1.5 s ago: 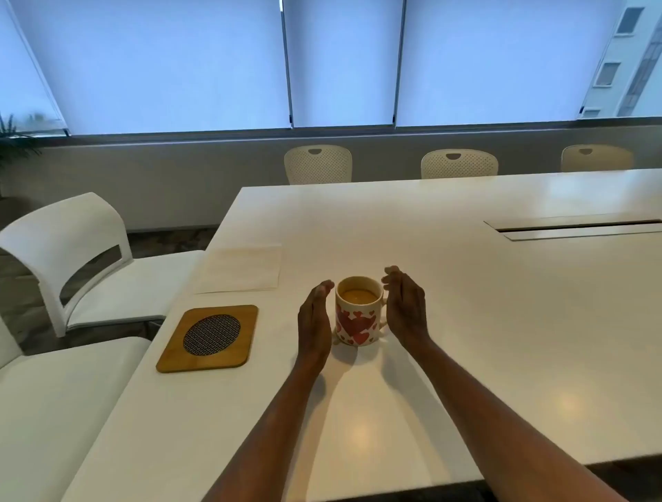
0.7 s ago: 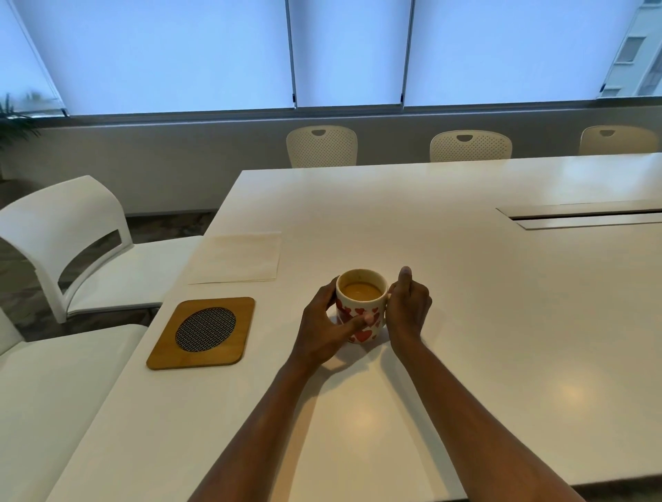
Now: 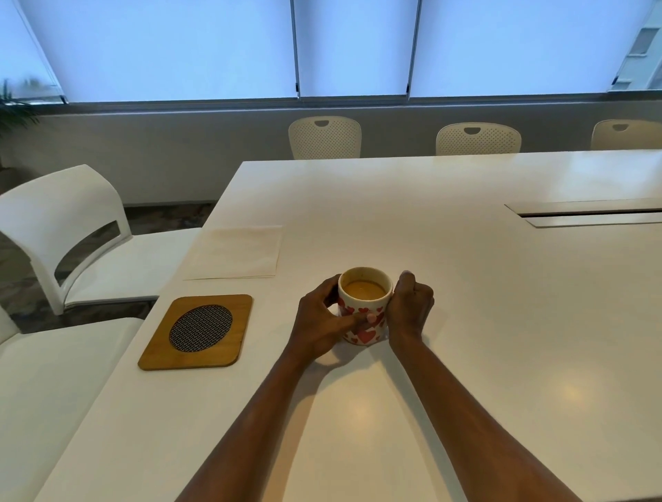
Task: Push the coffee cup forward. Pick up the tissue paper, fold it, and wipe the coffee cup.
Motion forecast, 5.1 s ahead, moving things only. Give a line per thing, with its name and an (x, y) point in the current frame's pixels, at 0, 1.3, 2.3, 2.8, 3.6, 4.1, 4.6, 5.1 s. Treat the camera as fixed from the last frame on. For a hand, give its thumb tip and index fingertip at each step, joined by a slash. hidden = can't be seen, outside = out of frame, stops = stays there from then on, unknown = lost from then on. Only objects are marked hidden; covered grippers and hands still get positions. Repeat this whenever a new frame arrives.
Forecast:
white mug with red hearts: (364, 306) (377, 243) (378, 250) (372, 249) stops
left hand: (371, 313)/(354, 274) (383, 244)/(367, 224) (383, 254)/(367, 230) (317, 264)/(313, 254) (259, 276)/(257, 264) (254, 275)/(255, 268) stops
right hand: (409, 274)/(392, 293) (413, 212)/(402, 236) (411, 220)/(402, 242) (383, 210)/(381, 228) (278, 272)/(274, 269) (276, 265)/(278, 272) stops

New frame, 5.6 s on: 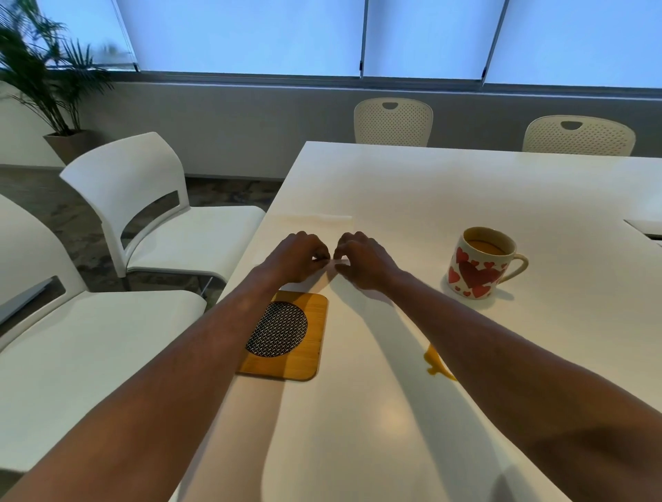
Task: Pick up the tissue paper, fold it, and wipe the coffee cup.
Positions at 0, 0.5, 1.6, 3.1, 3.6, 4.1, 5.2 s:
white tissue paper: (310, 232) (328, 221) (371, 202) (437, 260) (449, 248) (464, 223) (424, 233)
left hand: (326, 260)/(327, 259) (290, 220)/(258, 210) (352, 193)/(362, 191) (425, 251)/(442, 236) (420, 254)/(429, 233) (483, 258)/(468, 206) (438, 243)/(423, 234)
right hand: (337, 263)/(335, 257) (371, 178)/(373, 190) (402, 224)/(402, 218) (476, 244)/(466, 235) (477, 236)/(473, 228) (464, 200)/(468, 205) (527, 234)/(507, 257)

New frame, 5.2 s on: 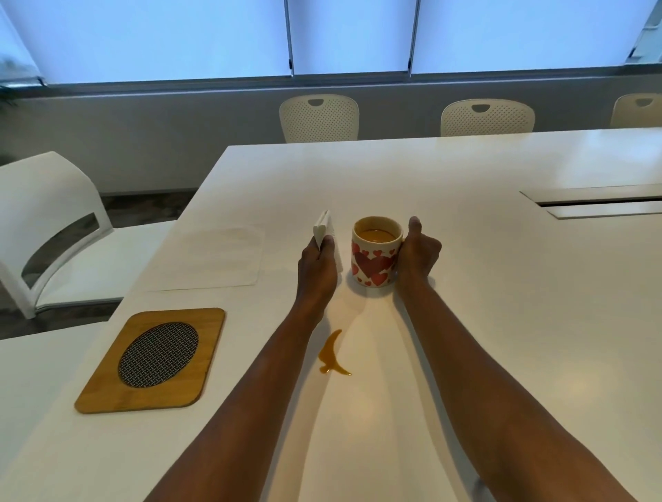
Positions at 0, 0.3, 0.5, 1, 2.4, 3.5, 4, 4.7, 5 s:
white mug with red hearts: (375, 253) (372, 253) (373, 250) (376, 241) (376, 239) (383, 211) (380, 200) (392, 221) (393, 223)
white tissue paper: (322, 229) (334, 234) (344, 233) (349, 229) (349, 217) (371, 229) (366, 217) (363, 236) (361, 236)
left hand: (328, 238)/(319, 230) (338, 242)/(342, 235) (348, 238)/(355, 231) (332, 227)/(351, 229) (345, 200)/(380, 207) (381, 229)/(354, 214) (375, 216)/(347, 203) (361, 228)/(375, 218) (360, 230)/(382, 217)
right hand: (416, 217)/(399, 242) (419, 219)/(403, 243) (419, 217)/(401, 235) (424, 209)/(408, 224) (422, 205)/(414, 217) (438, 192)/(424, 203) (428, 175)/(415, 189) (440, 185)/(430, 196) (440, 186)/(431, 197)

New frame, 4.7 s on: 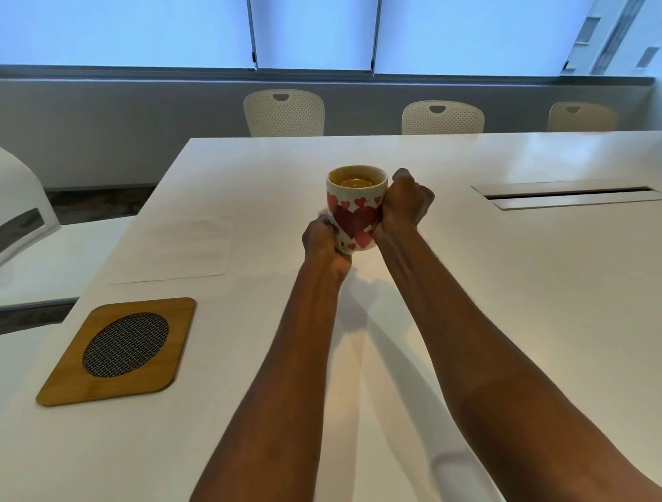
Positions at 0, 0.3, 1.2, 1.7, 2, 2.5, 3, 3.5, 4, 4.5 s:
white mug with red hearts: (356, 208) (356, 209) (351, 211) (353, 220) (353, 213) (356, 213) (357, 220) (359, 221) (375, 225) (384, 215)
white tissue paper: (330, 224) (328, 224) (318, 229) (323, 236) (326, 241) (351, 253) (321, 238) (322, 229) (314, 209) (328, 256)
left hand: (327, 217)/(340, 207) (327, 218)/(347, 207) (320, 221)/(339, 207) (328, 229)/(348, 213) (330, 233)/(345, 218) (339, 236)/(351, 219) (325, 232)/(346, 220) (317, 222)/(340, 215) (311, 210)/(318, 219) (349, 256)/(340, 238)
right hand: (399, 176)/(389, 185) (398, 177)/(390, 187) (394, 180)/(385, 189) (398, 189)/(387, 199) (401, 186)/(387, 194) (402, 185)/(390, 194) (400, 192)/(390, 199) (396, 191)/(390, 199) (410, 197)/(405, 204) (420, 186)/(413, 193)

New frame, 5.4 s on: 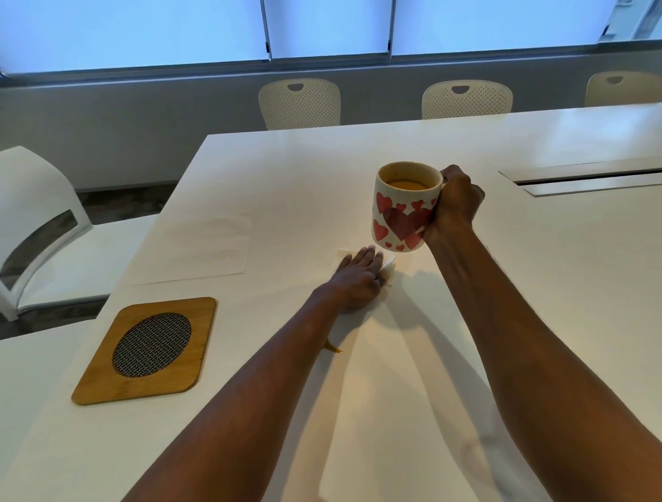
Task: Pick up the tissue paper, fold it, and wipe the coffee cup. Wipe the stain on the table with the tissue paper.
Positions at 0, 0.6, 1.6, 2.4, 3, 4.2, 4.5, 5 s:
white mug with red hearts: (405, 206) (404, 202) (375, 240) (376, 247) stops
white tissue paper: (370, 265) (423, 311) (236, 274) (255, 285) (273, 283) (328, 300) (338, 290) (347, 290)
left hand: (383, 273)/(379, 251) (415, 308)/(422, 297) (219, 271)/(228, 253) (239, 282)/(245, 265) (253, 280)/(260, 259) (228, 299)/(271, 282) (235, 303)/(265, 285) (191, 305)/(261, 284)
right hand: (443, 174)/(437, 182) (442, 169)/(439, 176) (405, 213)/(411, 224) (406, 221)/(408, 231) (428, 207)/(424, 220) (349, 294)/(339, 286) (372, 264)/(356, 265) (353, 304)/(359, 270)

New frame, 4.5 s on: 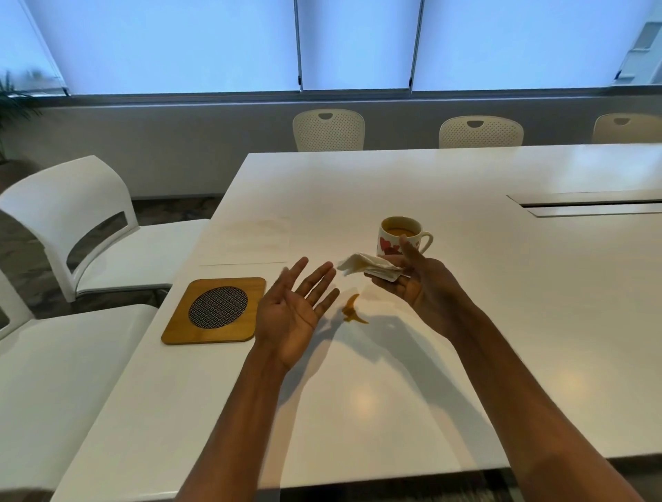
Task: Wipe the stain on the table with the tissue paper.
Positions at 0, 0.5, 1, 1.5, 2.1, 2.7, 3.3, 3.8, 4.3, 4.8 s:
white tissue paper: (369, 267) (375, 271) (337, 299) (349, 320) (348, 310) (374, 283) (364, 307) (341, 312) (249, 321) (106, 367)
left hand: (293, 271)/(311, 263) (263, 269)/(309, 262) (341, 291)/(321, 256) (350, 323)/(352, 296) (344, 319)/(344, 286) (326, 278)/(328, 269) (366, 305)/(362, 295) (338, 303)/(333, 301) (253, 326)/(240, 309) (107, 370)/(102, 352)
right hand: (398, 246)/(383, 251) (380, 281)/(385, 256) (353, 328)/(338, 317) (356, 325)/(341, 316) (351, 319)/(346, 316) (394, 284)/(385, 278) (365, 296)/(362, 294) (344, 301)/(338, 302) (259, 315)/(247, 309) (116, 365)/(100, 357)

